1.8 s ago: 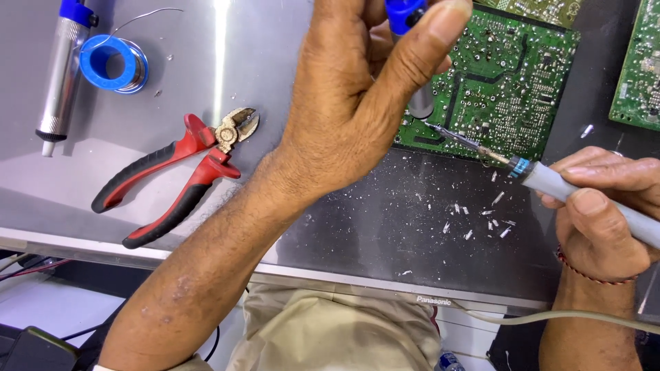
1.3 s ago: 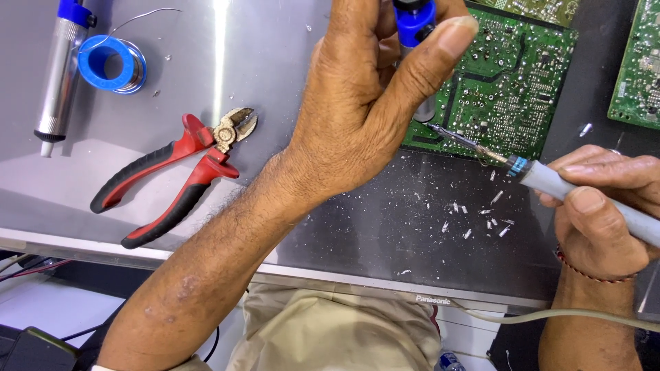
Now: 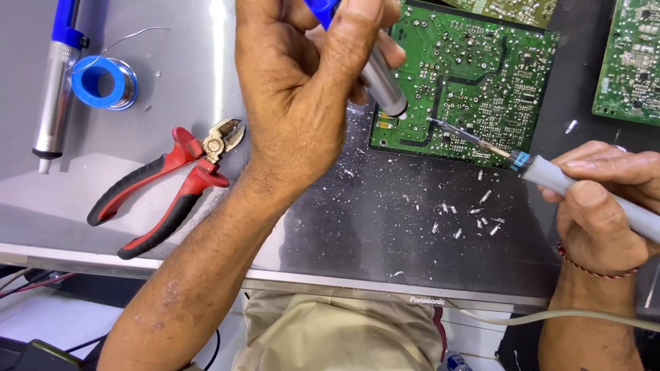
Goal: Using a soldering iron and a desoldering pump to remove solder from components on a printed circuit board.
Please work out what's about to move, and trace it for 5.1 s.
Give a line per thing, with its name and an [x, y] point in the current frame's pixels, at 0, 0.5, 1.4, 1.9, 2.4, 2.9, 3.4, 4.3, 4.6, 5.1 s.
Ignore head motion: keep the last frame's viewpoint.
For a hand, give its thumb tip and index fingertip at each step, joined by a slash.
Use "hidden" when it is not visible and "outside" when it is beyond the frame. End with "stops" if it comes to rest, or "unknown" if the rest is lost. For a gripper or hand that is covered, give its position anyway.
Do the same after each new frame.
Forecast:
blue and silver desoldering pump: [366, 60] [370, 60] [376, 51] [376, 42] [376, 32] [376, 22] [393, 6] [436, 8] stops
right hand: [582, 190]/[581, 172] [578, 189]/[576, 172] [577, 186]/[576, 172] [575, 179]/[577, 171] [571, 181]/[571, 169] [568, 187]/[571, 171] [568, 178]/[572, 167] [574, 185]/[575, 173] stops

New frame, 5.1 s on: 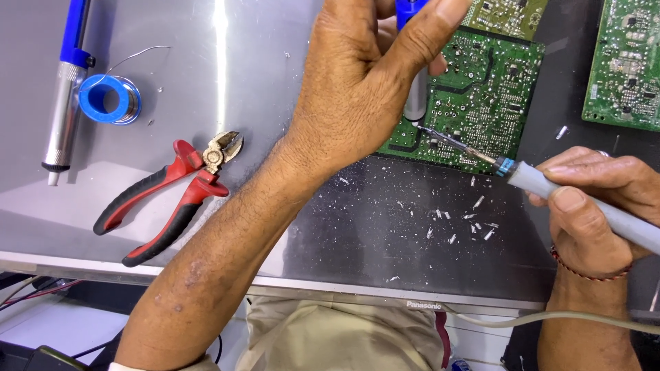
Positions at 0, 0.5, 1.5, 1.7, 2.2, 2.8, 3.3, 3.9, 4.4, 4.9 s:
grey soldering iron: [533, 181] [565, 166] outside outside outside hidden outside [575, 175] [559, 186] [553, 187]
blue and silver desoldering pump: [414, 31] [368, 5] [490, 121] [500, 132] [569, 115] [551, 80] outside [392, 28] [347, 33] [365, 54]
left hand: [455, 8]/outside outside [505, 56]/[524, 120] [531, 113]/[504, 163] [541, 138]/[536, 154] [526, 120]/[519, 154] outside/[463, 4] outside outside outside
right hand: [562, 194]/[564, 180] [592, 184]/[599, 164] outside outside outside unknown

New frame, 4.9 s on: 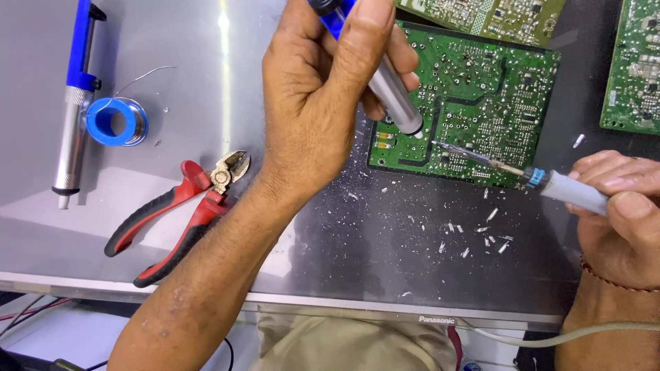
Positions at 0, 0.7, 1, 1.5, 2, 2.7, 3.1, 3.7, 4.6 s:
blue and silver desoldering pump: [375, 70] [378, 65] [380, 68] [385, 72] [380, 75] [382, 71] [378, 67] [280, 86] [377, 75]
left hand: [376, 12]/[380, 6] [408, 45]/[402, 34] [412, 46]/[404, 39] [419, 52]/[410, 45] [375, 27]/[380, 27] [414, 50]/[413, 39] [397, 46]/[398, 28] [149, 5]/[298, 68] [381, 24]/[353, 0]
right hand: [617, 203]/[605, 191] [602, 200]/[596, 188] [604, 201]/[596, 189] [605, 205]/[599, 189] [616, 207]/[605, 191] [604, 204]/[598, 188] stops

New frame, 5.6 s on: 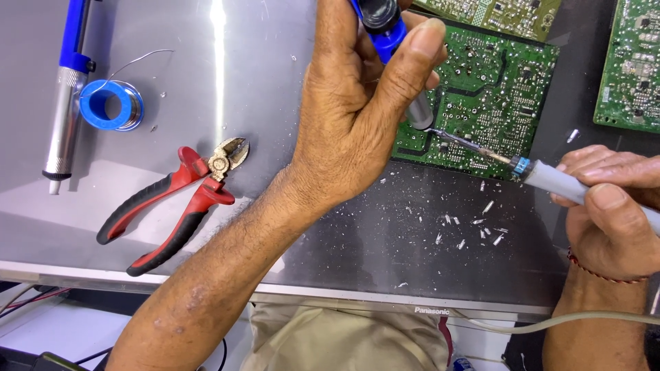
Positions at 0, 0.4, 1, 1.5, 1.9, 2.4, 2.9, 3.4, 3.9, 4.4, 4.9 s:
grey soldering iron: [551, 180] [552, 179] [564, 176] [551, 189] [543, 188] stops
blue and silver desoldering pump: [394, 55] [393, 57] [358, 40] [358, 42] [361, 49] [360, 52] [354, 47] [259, 69] [351, 54] [387, 52] [400, 64]
left hand: [429, 39]/[408, 1] [428, 37]/outside outside outside [384, 4]/outside [384, 14]/outside outside/[373, 5] outside/[267, 22] outside [417, 34]/outside [439, 56]/[418, 14]
right hand: [596, 196]/[590, 179] [598, 194]/[592, 178] [612, 193]/[608, 176] [598, 206]/[595, 187] [591, 204]/[581, 186] stops

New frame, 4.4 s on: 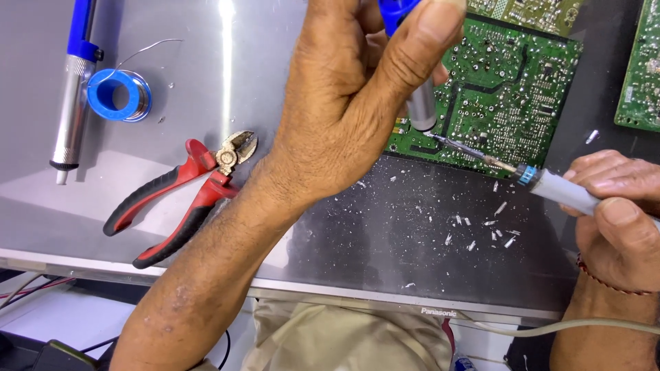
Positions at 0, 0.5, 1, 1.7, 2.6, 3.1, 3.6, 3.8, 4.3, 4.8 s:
blue and silver desoldering pump: [406, 43] [420, 56] [400, 47] [375, 28] [335, 24] [226, 45] [244, 38] [296, 35] [368, 56] [382, 47]
left hand: [440, 24]/outside [464, 48]/[441, 3] [413, 14]/outside outside outside outside/[243, 35] outside outside/[293, 15] outside [421, 15]/outside

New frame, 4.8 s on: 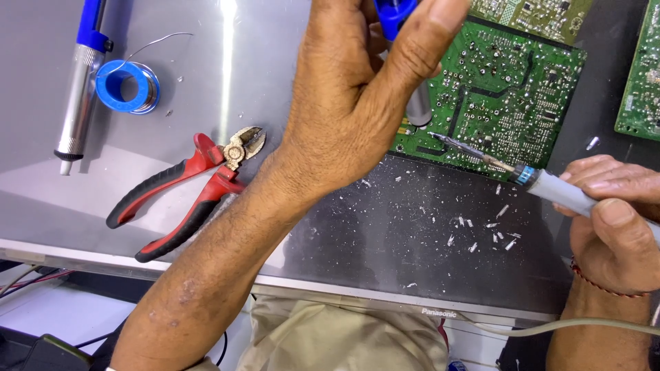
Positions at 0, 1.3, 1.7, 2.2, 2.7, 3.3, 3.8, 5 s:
grey soldering iron: [556, 191] [576, 180] [565, 181] [561, 180] [576, 181] [570, 181] [569, 181] [567, 177]
blue and silver desoldering pump: [402, 43] outside [392, 41] [387, 32] [394, 29] [407, 34] [404, 22] outside
left hand: [444, 13]/outside outside/[292, 1] outside outside outside [438, 0]/outside outside outside
right hand: [603, 212]/[593, 190] [627, 201]/[616, 183] [615, 199]/[609, 184] [611, 198]/[609, 182] [630, 201]/[631, 188] [619, 196]/[622, 186] [619, 201]/[622, 188] [614, 195]/[613, 182]

